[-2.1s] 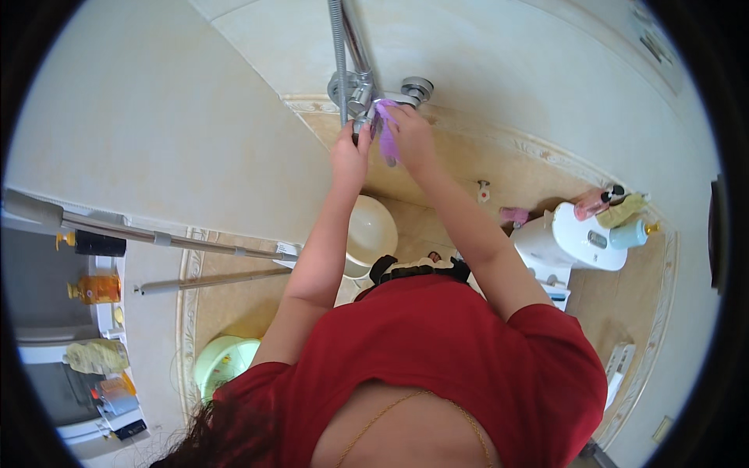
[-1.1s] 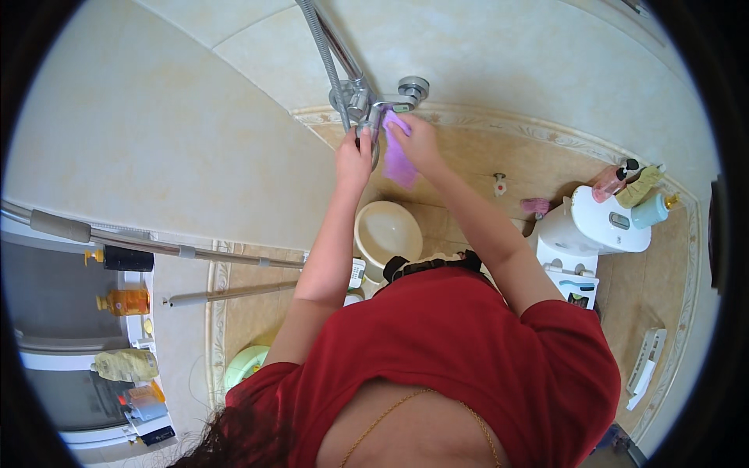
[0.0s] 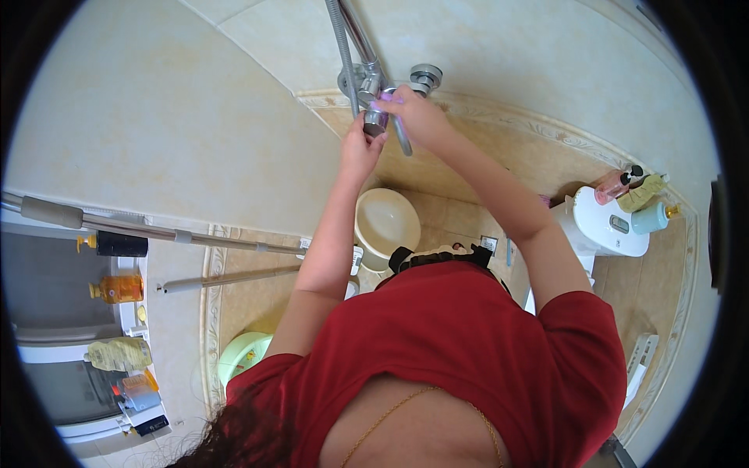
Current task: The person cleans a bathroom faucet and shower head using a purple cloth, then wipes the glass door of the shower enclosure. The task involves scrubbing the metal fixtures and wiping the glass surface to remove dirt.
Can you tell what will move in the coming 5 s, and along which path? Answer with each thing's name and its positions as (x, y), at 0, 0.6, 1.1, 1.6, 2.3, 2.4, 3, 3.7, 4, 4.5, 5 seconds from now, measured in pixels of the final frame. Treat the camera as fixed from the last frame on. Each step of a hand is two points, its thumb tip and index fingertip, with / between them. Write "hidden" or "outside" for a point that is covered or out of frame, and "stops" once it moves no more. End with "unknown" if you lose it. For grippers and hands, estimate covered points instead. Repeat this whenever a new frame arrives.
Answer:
purple cloth: (389, 102) (385, 113) (403, 134) (393, 131) (396, 149) (400, 151) (400, 129) (406, 126) (406, 124) (408, 115) (412, 122)
left hand: (384, 136)/(368, 112) (389, 132)/(373, 116) (383, 137)/(378, 140) (375, 119)/(367, 113) stops
right hand: (376, 107)/(394, 107) (377, 114)/(389, 105) (399, 121)/(378, 110) (402, 136)/(388, 111) (394, 122)/(396, 110) (396, 120)/(399, 111) (401, 101)/(399, 102) (411, 98)/(408, 99) (409, 98)/(407, 99) (414, 89)/(409, 88) (417, 97)/(414, 96)

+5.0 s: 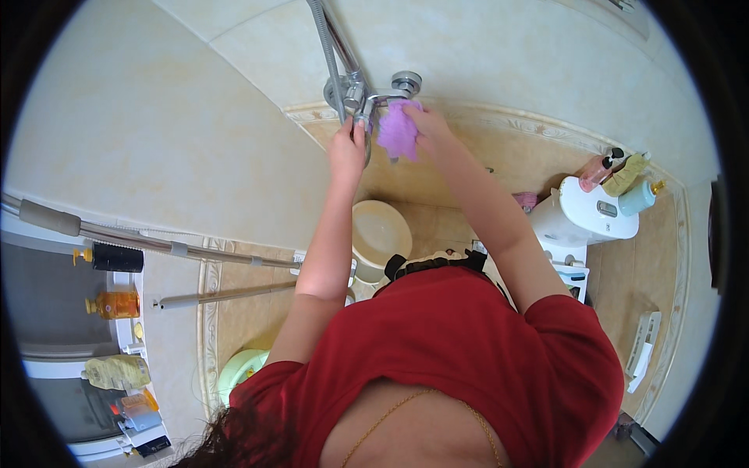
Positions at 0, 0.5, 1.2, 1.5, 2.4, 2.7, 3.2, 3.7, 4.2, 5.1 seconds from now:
purple cloth: (398, 130) (403, 131) (387, 130) (399, 142) (381, 150) (368, 124) (382, 135) (377, 132) (362, 116) (375, 142)
left hand: (360, 123)/(353, 120) (362, 124)/(354, 122) (363, 123)/(352, 120) (363, 125)/(355, 123) (359, 128)/(353, 122) (357, 128)/(353, 123) (359, 128)/(343, 108) (362, 127)/(341, 98) (361, 129)/(340, 102) (357, 132)/(359, 122)
right hand: (402, 105)/(399, 104) (402, 111)/(399, 112) (384, 110)/(382, 108) (395, 122)/(396, 117) (377, 138)/(363, 121) (378, 135)/(364, 122) (382, 121)/(368, 98) (377, 114)/(361, 92) (367, 120)/(359, 96) (362, 116)/(367, 109)

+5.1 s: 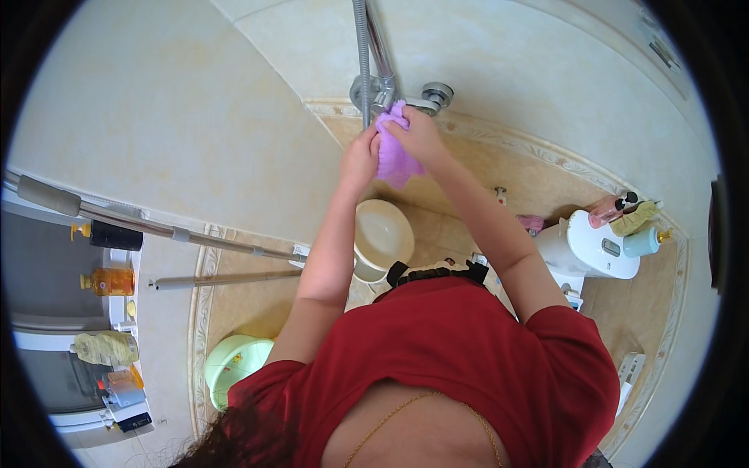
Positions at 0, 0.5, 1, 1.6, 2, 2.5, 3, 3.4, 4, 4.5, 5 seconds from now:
purple cloth: (394, 149) (391, 138) (414, 127) (415, 106) (397, 96) (403, 109) (423, 121) (410, 133) (401, 113) (400, 123) (399, 123)
left hand: (378, 136)/(380, 125) (375, 139)/(381, 131) (365, 131)/(360, 118) (393, 137)/(374, 119) stops
right hand: (385, 120)/(390, 113) (374, 114)/(391, 118) (401, 109)/(408, 102) (406, 82)/(412, 78) (385, 81)/(396, 77) (392, 90)/(401, 89) (421, 107)/(421, 93) (416, 126)/(411, 109) (404, 125)/(398, 110) (401, 125)/(393, 111) (397, 118)/(395, 107)

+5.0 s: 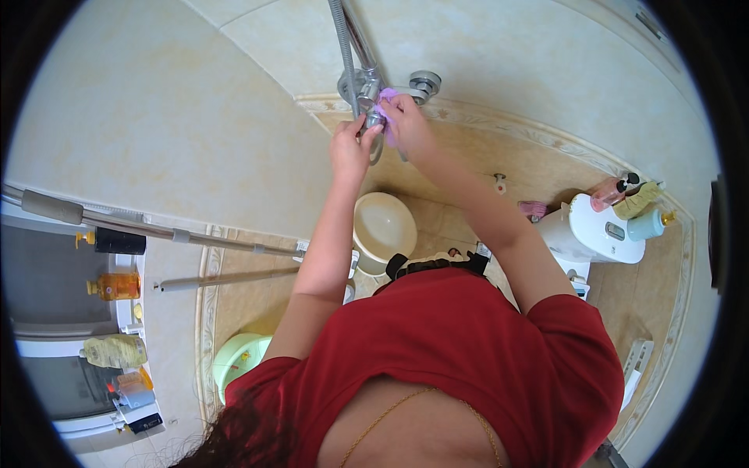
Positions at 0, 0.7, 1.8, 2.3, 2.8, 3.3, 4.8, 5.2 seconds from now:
purple cloth: (387, 115) (385, 121) (407, 134) (396, 145) (391, 122) (389, 130) (383, 134) (396, 144)
left hand: (378, 129)/(362, 117) (370, 125)/(363, 116) (367, 130)/(360, 119) (366, 129)/(358, 119) (378, 139)/(379, 120) stops
right hand: (385, 110)/(382, 99) (382, 123)/(384, 110) (401, 132)/(402, 129) (396, 141)/(399, 135) (386, 128)/(390, 116) (385, 123)/(386, 114) (379, 128)/(377, 122) (394, 138)/(392, 135)

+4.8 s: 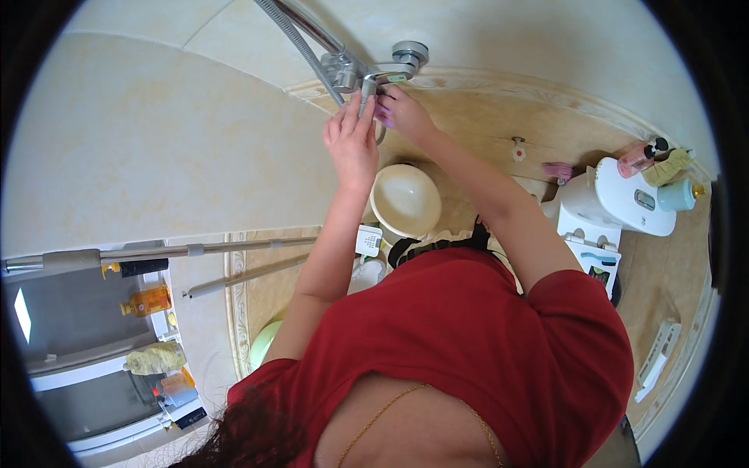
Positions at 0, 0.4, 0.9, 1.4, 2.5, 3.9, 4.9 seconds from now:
purple cloth: (383, 111) (397, 120) (389, 101) (388, 100) (405, 122) (429, 120) (385, 96)
right hand: (377, 106)/(374, 100) (394, 114)/(392, 111) (385, 101)/(387, 88) (384, 96)/(382, 84) (405, 116)/(404, 110) (432, 123)/(422, 103) (373, 103)/(377, 95)

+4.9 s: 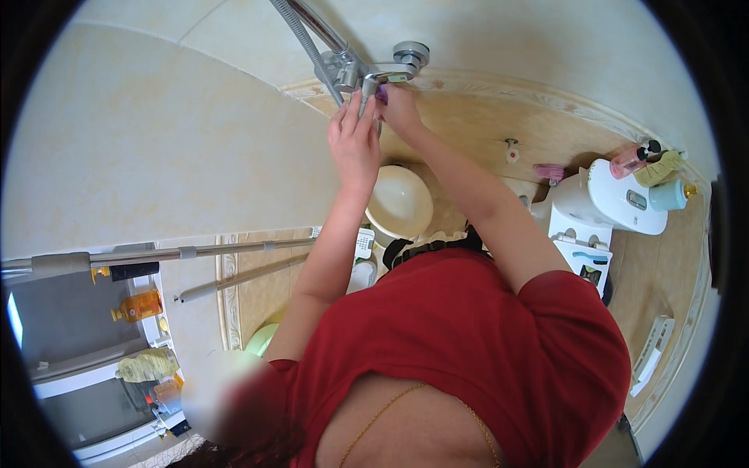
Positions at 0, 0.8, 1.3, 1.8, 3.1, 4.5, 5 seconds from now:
purple cloth: (382, 96) (414, 125) (398, 75) (357, 11) (588, 371) outside outside
left hand: (371, 125)/(372, 100) (372, 124)/(372, 100) (374, 122)/(375, 100) (380, 122)/(385, 103) (590, 356)/(603, 350) outside outside
right hand: (370, 103)/(374, 95) (414, 122)/(410, 117) (399, 91)/(388, 77) (353, 27)/(346, 13) (601, 394)/(604, 383) outside outside

